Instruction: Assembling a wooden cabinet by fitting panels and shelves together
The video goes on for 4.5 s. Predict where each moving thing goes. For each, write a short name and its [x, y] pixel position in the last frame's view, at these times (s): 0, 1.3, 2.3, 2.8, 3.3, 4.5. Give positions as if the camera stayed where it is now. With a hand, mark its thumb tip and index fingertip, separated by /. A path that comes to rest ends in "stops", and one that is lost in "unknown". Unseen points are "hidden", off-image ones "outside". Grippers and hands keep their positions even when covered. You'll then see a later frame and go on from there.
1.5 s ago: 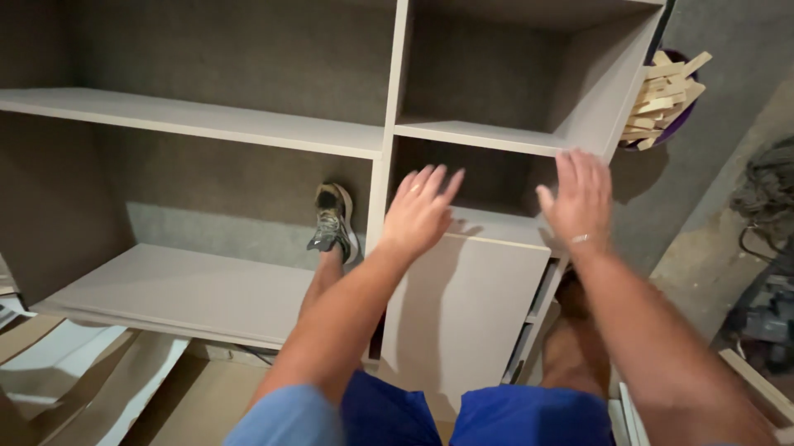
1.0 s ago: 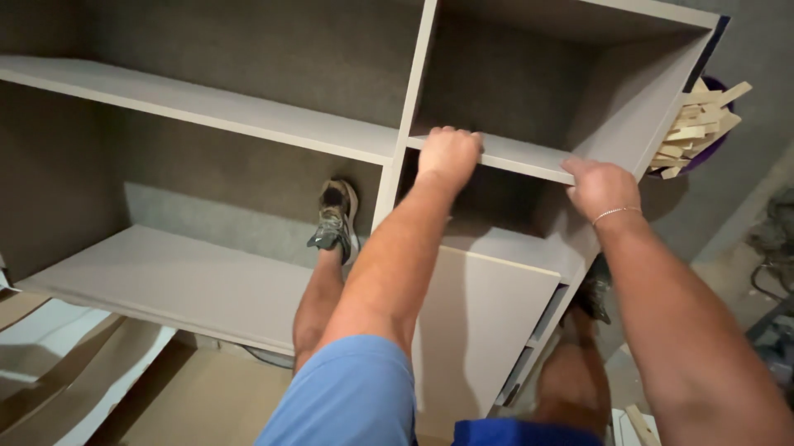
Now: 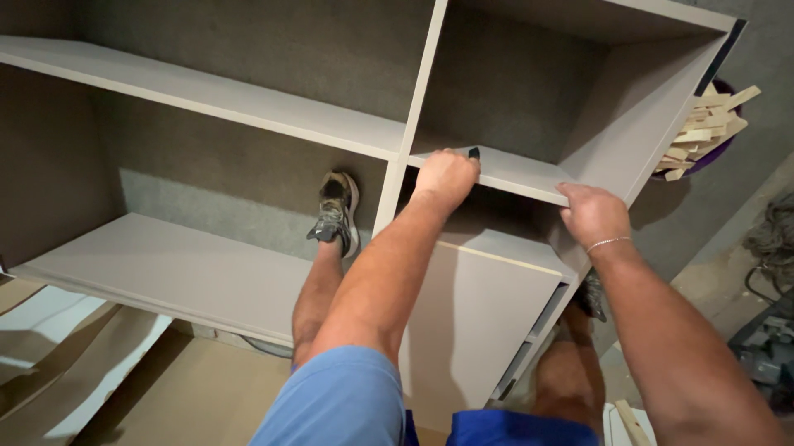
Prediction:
short grey shelf panel: [499, 171] [496, 174] [486, 170] [485, 171] [495, 172] [511, 187]
strip of black tape: [474, 154] [343, 140] [356, 138] [361, 127] [359, 126] [407, 237]
left hand: [466, 169]/[465, 172] [375, 162]/[349, 137] [404, 165]/[363, 137] [405, 168]/[364, 139] [403, 167]/[355, 135] [421, 252]/[415, 244]
right hand: [567, 207]/[560, 190] [610, 214]/[613, 212] [570, 214]/[574, 205] [572, 217]/[569, 200] [593, 200]/[624, 175] [459, 197]/[470, 160]

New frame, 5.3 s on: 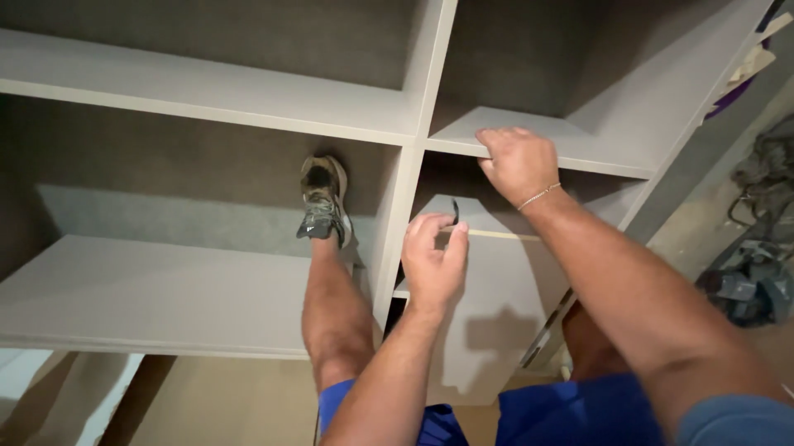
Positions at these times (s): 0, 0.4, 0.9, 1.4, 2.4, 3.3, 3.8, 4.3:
short grey shelf panel: [536, 144] [538, 143] [537, 143] [538, 142] [516, 142] stops
left hand: [462, 224]/[456, 222] [460, 226]/[453, 224] [459, 228]/[452, 226] [461, 230]/[453, 228] [472, 227]/[456, 215] [452, 205]/[441, 178] stops
right hand: [486, 159]/[481, 142] [488, 158]/[482, 140] [488, 158]/[484, 143] [489, 156]/[484, 141] [546, 181]/[567, 138] [611, 176]/[622, 162] [610, 169]/[617, 170] [609, 168]/[615, 167]

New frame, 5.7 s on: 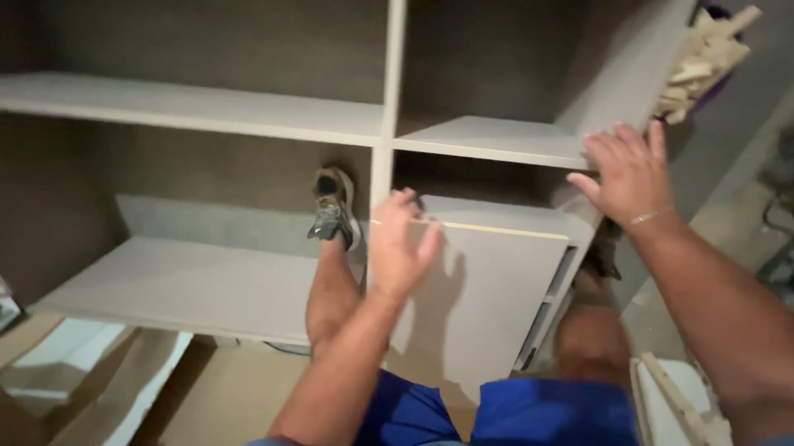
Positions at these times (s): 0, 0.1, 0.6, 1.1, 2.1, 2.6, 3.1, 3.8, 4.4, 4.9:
strip of black tape: [418, 203] [435, 229] [453, 268] [443, 258] [456, 255] hidden hidden hidden hidden [392, 254]
left hand: [435, 223]/[420, 214] [449, 248]/[436, 237] [461, 270]/[453, 267] [447, 259]/[446, 258] [464, 261]/[462, 253] [377, 264]/[371, 251] [336, 361]/[366, 337] [339, 349]/[376, 348] [288, 361]/[281, 367] [374, 259]/[373, 265]
right hand: [570, 178]/[587, 140] [562, 175]/[581, 135] [355, 130]/[348, 92] [358, 155]/[341, 135] [334, 153]/[316, 124] [329, 150]/[318, 113] unknown

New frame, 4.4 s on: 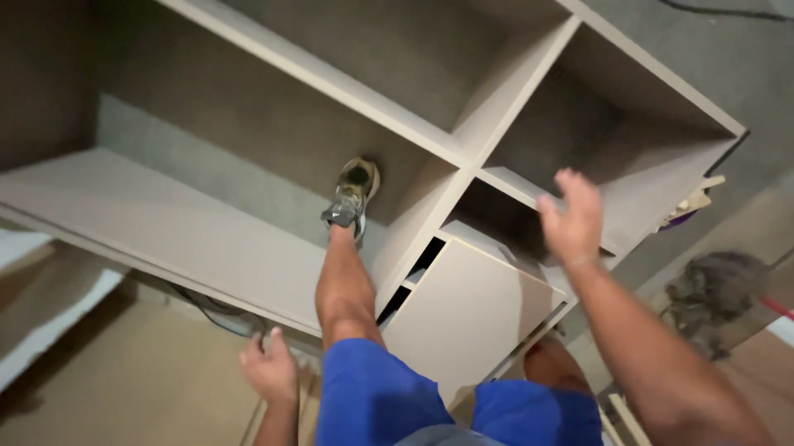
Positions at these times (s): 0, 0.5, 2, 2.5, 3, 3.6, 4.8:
short grey shelf panel: [527, 196] [527, 196] [527, 196] [527, 196] [527, 196] [527, 196] [553, 204]
strip of black tape: hidden [461, 260] [463, 164] [464, 162] [467, 163] stops
left hand: [277, 331]/[262, 335] [443, 258]/[439, 263] [454, 157]/[445, 158] [452, 157]/[431, 155] [452, 157]/[432, 160] [454, 157]/[435, 162] [483, 167]/[458, 153]
right hand: [543, 197]/[556, 176] [489, 267]/[476, 239] [472, 168]/[475, 177] [475, 168]/[477, 178] [482, 172]/[484, 182] [484, 172]/[487, 183] [486, 172]/[498, 176]

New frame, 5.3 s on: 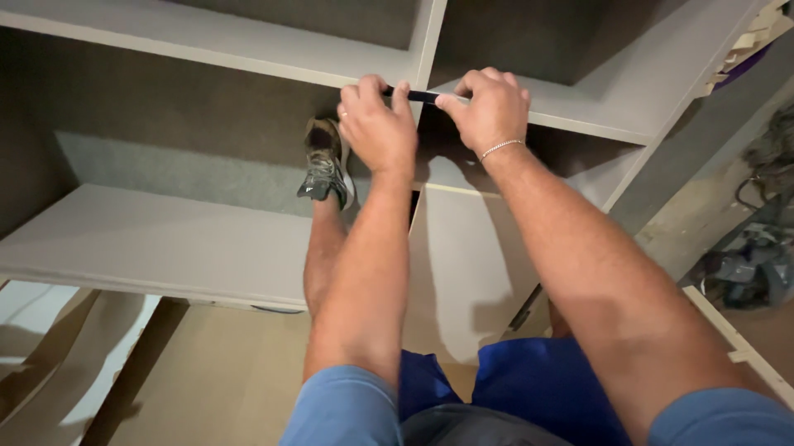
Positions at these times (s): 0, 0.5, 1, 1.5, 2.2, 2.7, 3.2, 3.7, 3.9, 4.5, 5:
short grey shelf panel: [546, 107] [540, 104] [535, 106] [535, 104] [537, 105] [539, 101] [525, 97] [519, 101] [517, 100] [519, 97] [526, 102]
left hand: [406, 88]/[383, 89] [401, 94]/[385, 96] [420, 130]/[403, 93] [422, 130]/[411, 101] [406, 120]/[379, 92] [432, 86]/[401, 40] [430, 91]/[397, 44] [426, 115]/[434, 86] [414, 96]/[417, 103] [413, 102]/[413, 104] [415, 97]/[418, 93]
right hand: [441, 99]/[459, 101] [433, 120]/[443, 93] [432, 109]/[439, 93] [434, 111]/[437, 88] [440, 111]/[443, 90] [441, 94]/[450, 99] [519, 123]/[526, 118] [569, 139]/[568, 123] [568, 138]/[561, 113] [578, 133]/[575, 123] [565, 126]/[565, 118]

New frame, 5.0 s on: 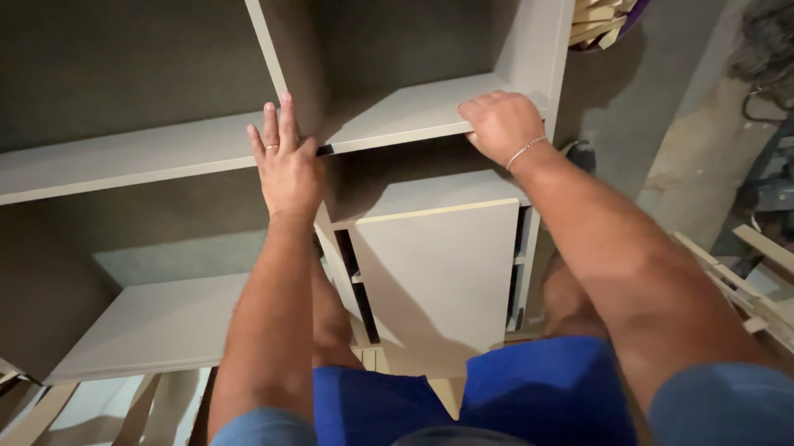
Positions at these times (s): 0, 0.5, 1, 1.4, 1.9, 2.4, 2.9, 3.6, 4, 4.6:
strip of black tape: [323, 150] [322, 152] [300, 154] stops
left hand: [312, 152]/[312, 149] [314, 156]/[314, 145] [396, 155]/[389, 131] [433, 134]/[435, 130] [433, 133]/[438, 128] [450, 156]/[450, 119] [366, 176]/[356, 168] [309, 204]/[292, 195] [284, 172]/[282, 158] [271, 159]/[265, 152]
right hand: [473, 126]/[470, 119] [575, 62]/[556, 82] [561, 76]/[553, 88] [557, 94]/[557, 100] [537, 69]/[535, 71] outside [542, 79]/[559, 41] [540, 145]/[560, 125] [503, 134]/[531, 97] [497, 145]/[517, 111]

